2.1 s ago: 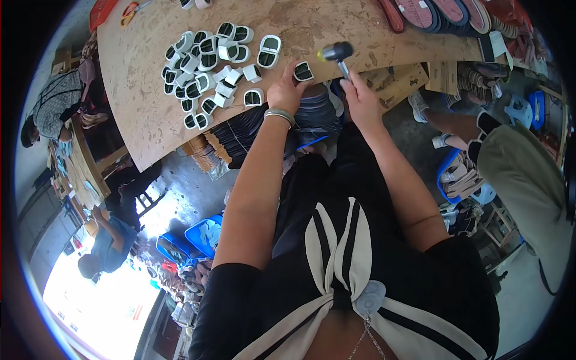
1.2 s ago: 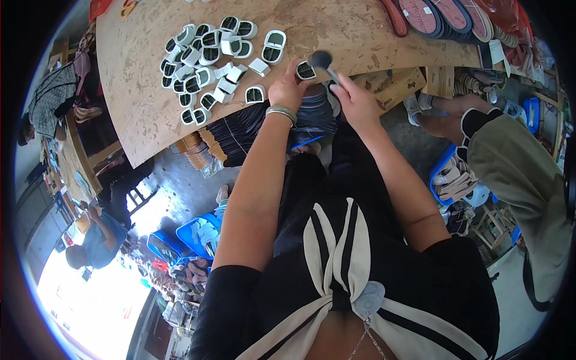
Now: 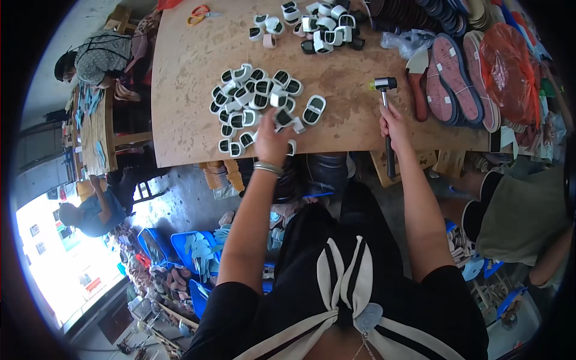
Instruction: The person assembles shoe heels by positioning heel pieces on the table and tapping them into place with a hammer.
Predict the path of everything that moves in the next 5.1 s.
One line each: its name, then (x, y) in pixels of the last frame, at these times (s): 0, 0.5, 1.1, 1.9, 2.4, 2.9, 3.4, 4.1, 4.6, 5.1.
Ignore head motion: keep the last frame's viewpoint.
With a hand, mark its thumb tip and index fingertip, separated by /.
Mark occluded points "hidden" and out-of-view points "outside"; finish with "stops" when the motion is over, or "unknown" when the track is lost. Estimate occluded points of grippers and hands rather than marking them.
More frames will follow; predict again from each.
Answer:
small mallet with black and yellow head: (386, 106) (383, 98) (382, 98) (379, 134) (362, 142) (367, 134) (369, 125) (383, 101) (389, 94) (390, 93)
white and dark green heel piece: hidden hidden (334, 62) (346, 128) (345, 128) (347, 127) (346, 128) (342, 126) (229, 85) hidden
left hand: (294, 126)/(274, 108) (305, 38)/(304, 19) (340, 71)/(332, 53) (350, 136)/(340, 123) (350, 136)/(340, 123) (350, 137)/(340, 123) (350, 137)/(339, 123) (347, 134)/(336, 120) (234, 89)/(216, 87) (279, 25)/(265, 25)
right hand: (381, 107)/(377, 101) (379, 98)/(375, 94) (379, 98)/(375, 94) (375, 145)/(377, 134) (365, 151)/(366, 140) (368, 139)/(371, 130) (364, 135)/(366, 123) (380, 101)/(376, 95) (388, 92)/(383, 90) (387, 92)/(383, 89)

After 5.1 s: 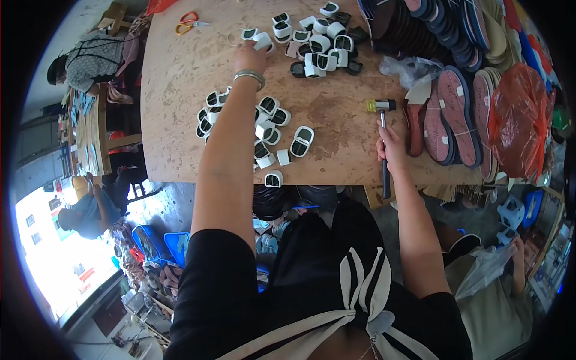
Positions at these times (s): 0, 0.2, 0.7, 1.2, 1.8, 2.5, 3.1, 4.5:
small mallet with black and yellow head: (383, 128) (384, 128) (386, 129) (385, 131) (384, 127) (385, 127) (372, 184) (375, 199)
white and dark green heel piece: hidden (313, 81) (388, 119) stops
white and dark green heel piece: hidden hidden hidden hidden (243, 49) (315, 96) (349, 173) (345, 169)
left hand: (267, 45)/(252, 43) (296, 89)/(296, 87) (336, 170)/(340, 162) (303, 211)/(305, 205) (255, 57)/(245, 42) (323, 109)/(313, 89) (349, 183)/(342, 166) (350, 180)/(346, 159)
right hand: (381, 128)/(377, 122) (381, 127)/(375, 124) (383, 129)/(380, 122) (381, 129)/(375, 127) (381, 127)/(375, 122) (383, 127)/(378, 121) (368, 194)/(376, 180) (370, 206)/(374, 193)

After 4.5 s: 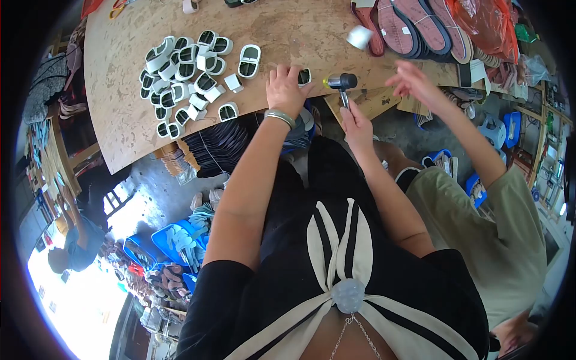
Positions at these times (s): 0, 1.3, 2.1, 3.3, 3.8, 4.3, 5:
small mallet with black and yellow head: (346, 101) (330, 97) (321, 69) (343, 64) (357, 53) (359, 52) (344, 50)
white and dark green heel piece: (360, 37) (360, 37) (360, 37) (360, 37) (360, 37) (319, 47) (308, 62)
white and dark green heel piece: (303, 76) (298, 80) (299, 80) (287, 73) hidden hidden hidden
left hand: (311, 88)/(301, 66) (302, 91)/(292, 74) (301, 91)/(291, 73) (292, 83)/(274, 66) (316, 33)/(313, 13) (322, 59)/(313, 44) (314, 72)/(298, 58)
right hand: (342, 109)/(344, 96) (327, 105)/(330, 92) (323, 79)/(324, 67) (342, 70)/(337, 63) (358, 54)/(347, 50) (360, 55)/(352, 53) (339, 63)/(338, 52)

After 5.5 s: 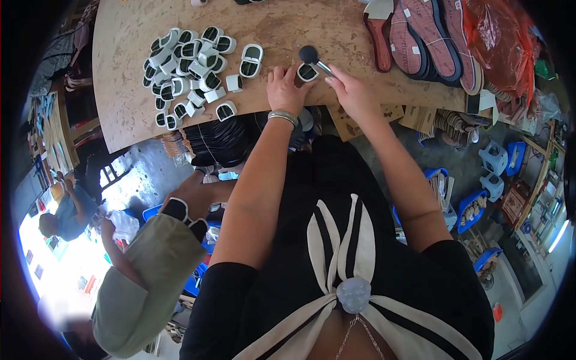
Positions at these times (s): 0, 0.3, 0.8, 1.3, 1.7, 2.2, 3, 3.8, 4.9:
small mallet with black and yellow head: (326, 70) (322, 77) (334, 86) (336, 77) (344, 53) (348, 42) (350, 42) (329, 65) (359, 53)
white and dark green heel piece: (307, 72) (307, 73) (306, 71) (307, 71) (283, 65) hidden hidden hidden hidden
white and dark green heel piece: hidden hidden hidden hidden hidden hidden (298, 63) (297, 78) hidden
white and dark green heel piece: hidden hidden hidden hidden hidden hidden (294, 7) (294, 7) (309, 54)
left hand: (312, 82)/(299, 67) (311, 83)/(298, 67) (312, 82)/(299, 65) (312, 83)/(299, 67) (293, 74)/(274, 58) (259, 11)/outside (304, 76)/(292, 58) (301, 86)/(292, 71) (311, 63)/(301, 42)
right hand: (330, 79)/(330, 66) (327, 87)/(329, 74) (333, 96)/(338, 84) (330, 88)/(334, 75) (338, 57)/(334, 52) (343, 46)/(339, 40) (344, 46)/(340, 40) (326, 74)/(327, 65) (357, 53)/(350, 49)

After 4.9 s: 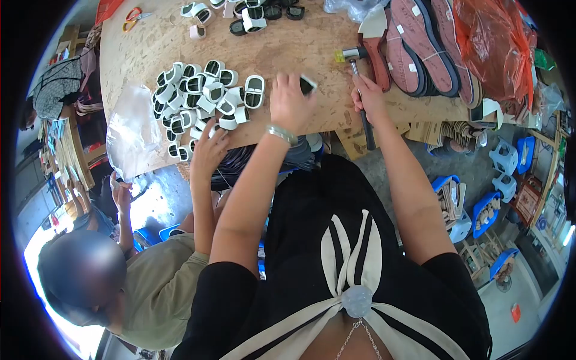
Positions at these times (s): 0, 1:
small mallet with black and yellow head: (356, 76) (322, 111)
white and dark green heel piece: (307, 85) (311, 112)
left hand: (310, 93)/(298, 73) (319, 119)/(304, 105)
right hand: (355, 77)/(348, 72) (328, 121)/(329, 107)

